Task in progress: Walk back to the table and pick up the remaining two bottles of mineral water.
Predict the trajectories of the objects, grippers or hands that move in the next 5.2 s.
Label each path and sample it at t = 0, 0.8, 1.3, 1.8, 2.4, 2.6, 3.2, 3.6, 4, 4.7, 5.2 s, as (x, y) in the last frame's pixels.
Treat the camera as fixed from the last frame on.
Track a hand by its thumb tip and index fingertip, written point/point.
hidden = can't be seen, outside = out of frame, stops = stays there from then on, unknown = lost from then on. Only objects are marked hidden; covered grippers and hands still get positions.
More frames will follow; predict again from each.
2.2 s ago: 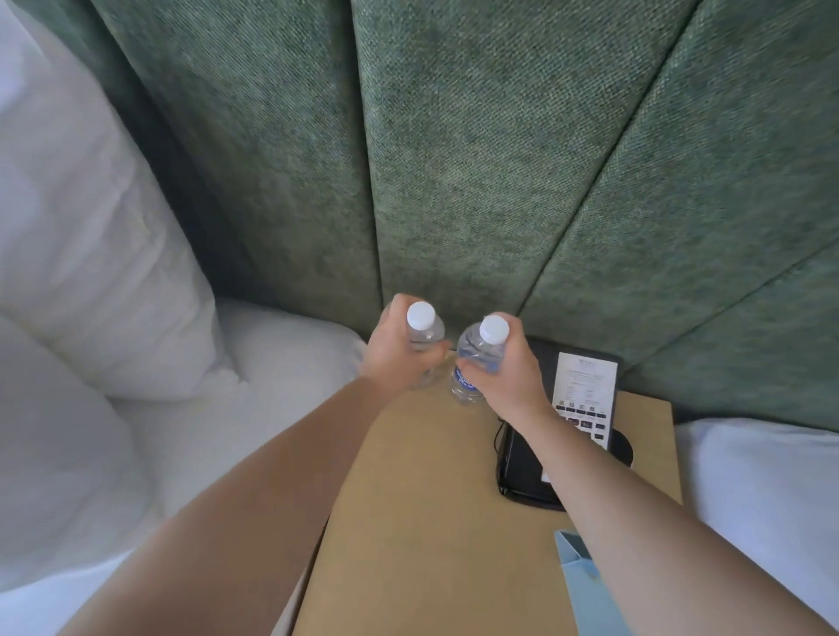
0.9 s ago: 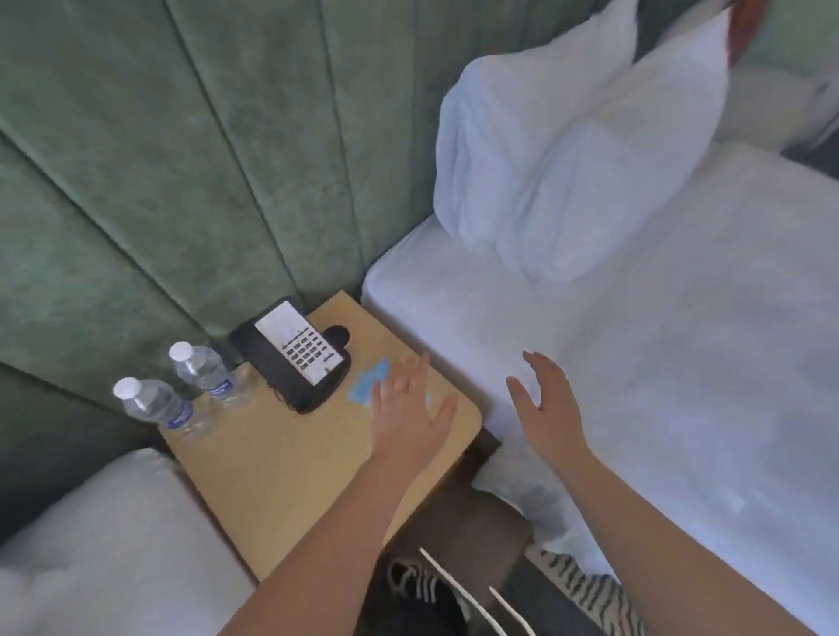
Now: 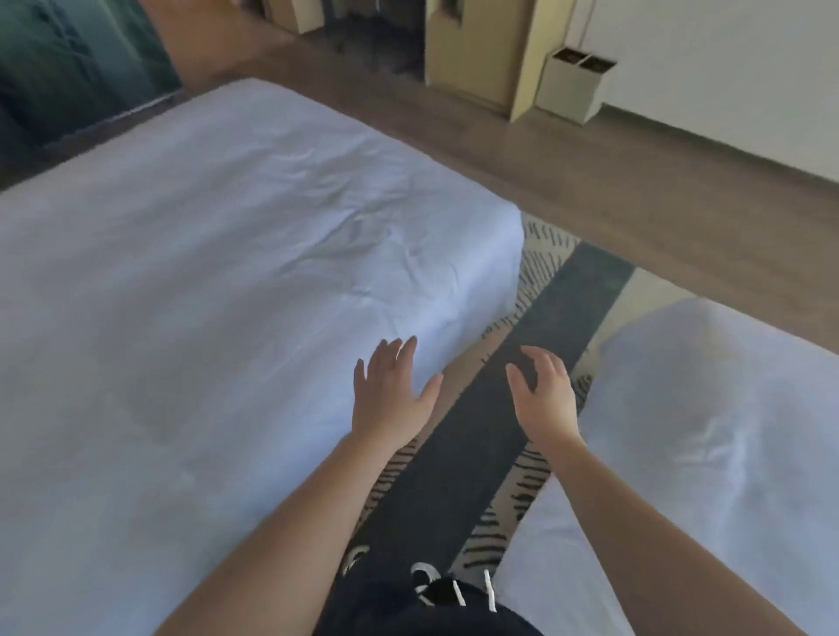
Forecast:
left hand: (436, 370)/(413, 335) (554, 201)/(543, 180) (594, 133)/(582, 123) (599, 64)/(578, 60) (518, 7)/(499, 6) outside outside outside outside outside outside
right hand: (510, 361)/(523, 344) (609, 212)/(623, 211) (643, 151)/(650, 152) (650, 70)/(651, 70) (551, 6)/(549, 6) outside outside outside outside outside outside

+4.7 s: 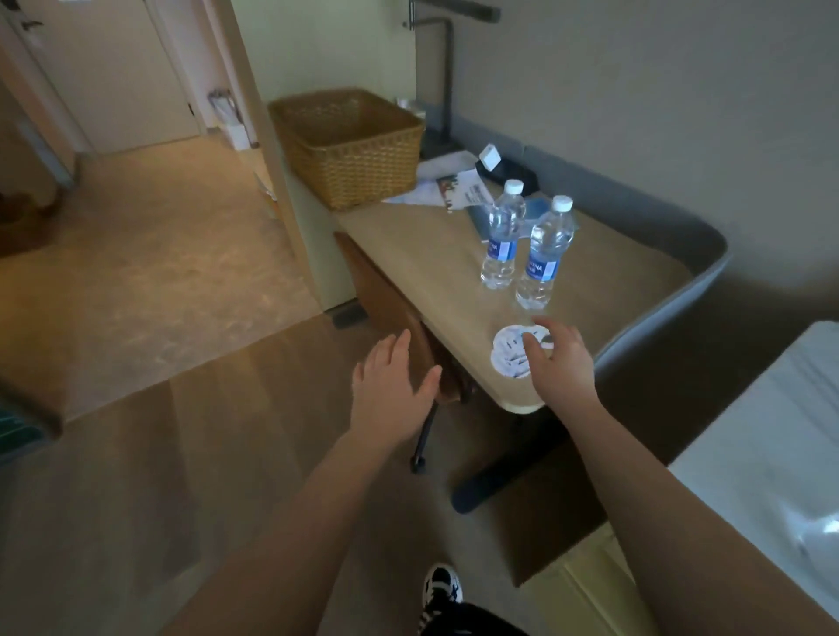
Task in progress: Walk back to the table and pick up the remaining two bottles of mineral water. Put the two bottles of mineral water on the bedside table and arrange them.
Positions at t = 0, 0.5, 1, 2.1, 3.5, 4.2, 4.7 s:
clear water bottle with blue label: (503, 236) (503, 236) (503, 236) (545, 232) hidden hidden hidden
clear water bottle with blue label: (547, 253) (547, 253) (547, 253) (573, 259) hidden hidden hidden
left hand: (435, 360)/(404, 323) (483, 238)/(466, 215) (508, 208)/(518, 193) (548, 213)/(569, 203) unknown
right hand: (529, 335)/(534, 319) (553, 269)/(566, 265) (539, 239)/(585, 246) (564, 216)/(602, 223) unknown

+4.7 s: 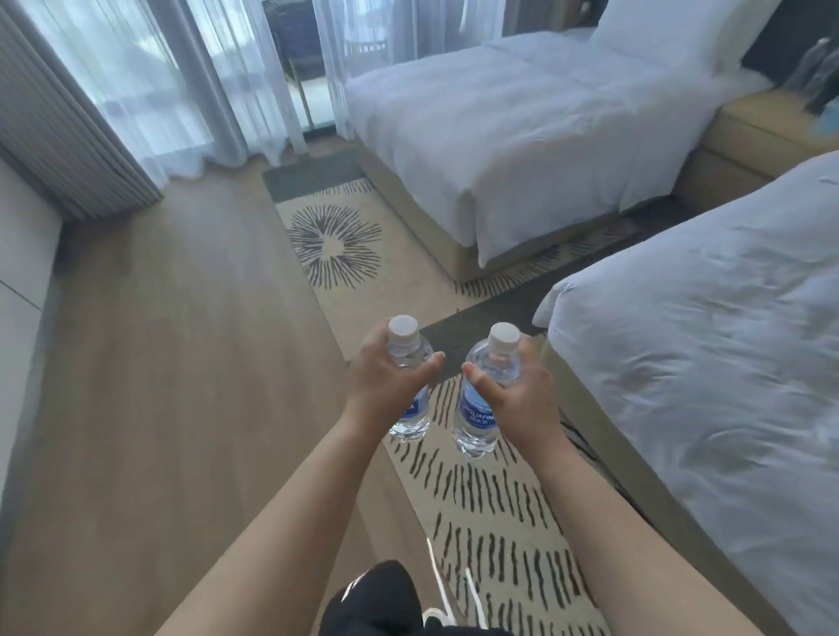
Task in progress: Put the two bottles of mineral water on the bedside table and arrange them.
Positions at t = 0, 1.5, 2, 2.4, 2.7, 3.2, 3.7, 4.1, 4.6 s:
clear water bottle with blue label: (406, 379) (604, 99) (650, 70) (689, 60) (735, 52) (764, 49) (785, 57) (793, 76) (791, 78)
clear water bottle with blue label: (486, 391) (639, 100) (682, 75) (720, 65) (765, 56) (799, 53) (814, 57) (812, 78) (811, 80)
left hand: (442, 354)/(417, 341) (628, 76)/(621, 70) (671, 50)/(666, 43) (713, 38)/(710, 31) (760, 32)/(755, 24) (790, 28)/(784, 23) (803, 41)/(799, 36) (810, 62)/(806, 58) (811, 64)/(805, 60)
right hand: (465, 366)/(489, 346) (641, 75)/(658, 72) (686, 49)/(699, 52) (726, 41)/(740, 41) (770, 32)/(785, 32) (803, 32)/(815, 31) (813, 39)/(825, 40) (810, 64)/(823, 63) (808, 67)/(821, 63)

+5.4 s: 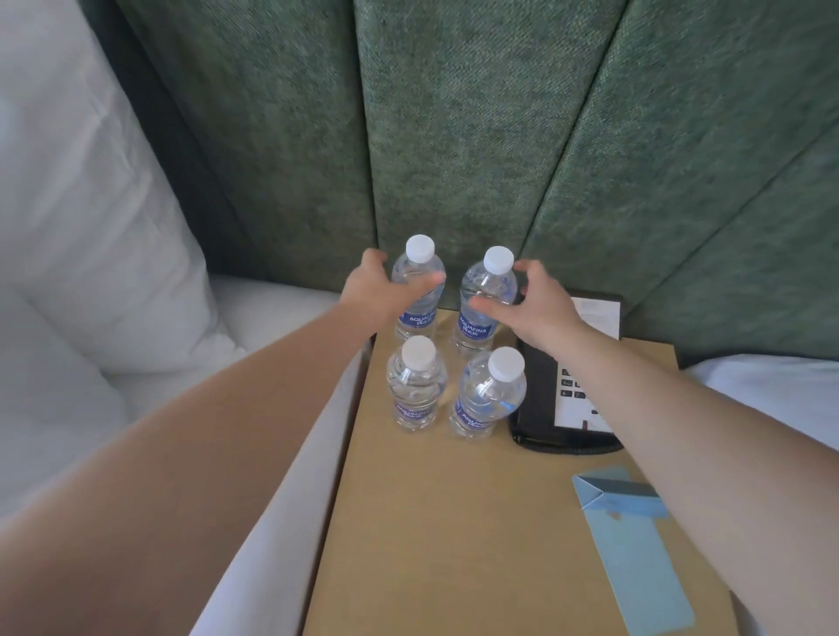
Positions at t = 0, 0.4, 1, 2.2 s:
clear water bottle with blue label: (418, 291) (426, 281) (438, 276) (438, 276)
clear water bottle with blue label: (485, 300) (491, 294) (495, 281) (495, 281)
clear water bottle with blue label: (416, 386) (416, 386) (416, 386) (432, 327)
clear water bottle with blue label: (488, 392) (488, 392) (488, 392) (499, 336)
left hand: (440, 273)/(386, 257) (444, 267)/(420, 259) (416, 253)/(397, 239) (457, 324)/(426, 293)
right hand: (467, 299)/(508, 266) (481, 297)/(495, 262) (519, 273)/(541, 240) (493, 338)/(508, 306)

